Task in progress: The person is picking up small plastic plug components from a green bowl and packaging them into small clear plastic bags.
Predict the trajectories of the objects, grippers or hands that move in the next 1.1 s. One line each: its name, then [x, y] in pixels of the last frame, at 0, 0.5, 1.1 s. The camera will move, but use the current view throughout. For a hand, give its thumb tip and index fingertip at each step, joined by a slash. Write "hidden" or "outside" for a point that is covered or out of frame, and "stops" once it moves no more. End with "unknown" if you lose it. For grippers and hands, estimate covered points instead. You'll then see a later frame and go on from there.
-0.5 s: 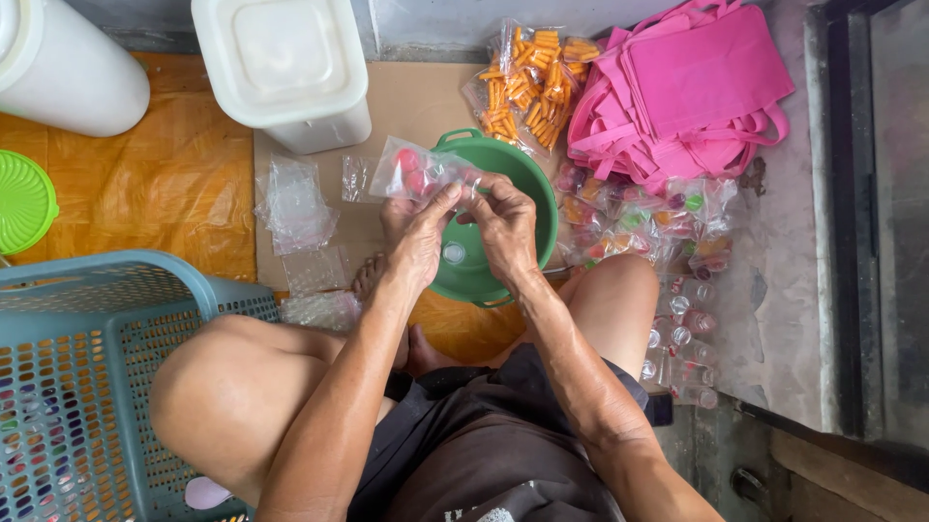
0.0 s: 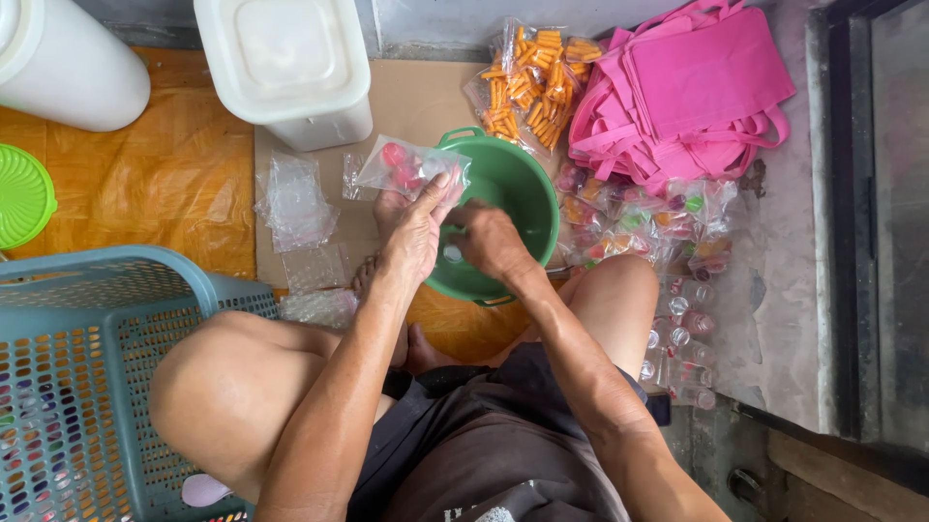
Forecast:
small translucent plastic plug: [453, 252] [476, 211] hidden
right hand: [457, 224]/[463, 220] [468, 219]/[470, 198] [468, 191]/[458, 201]

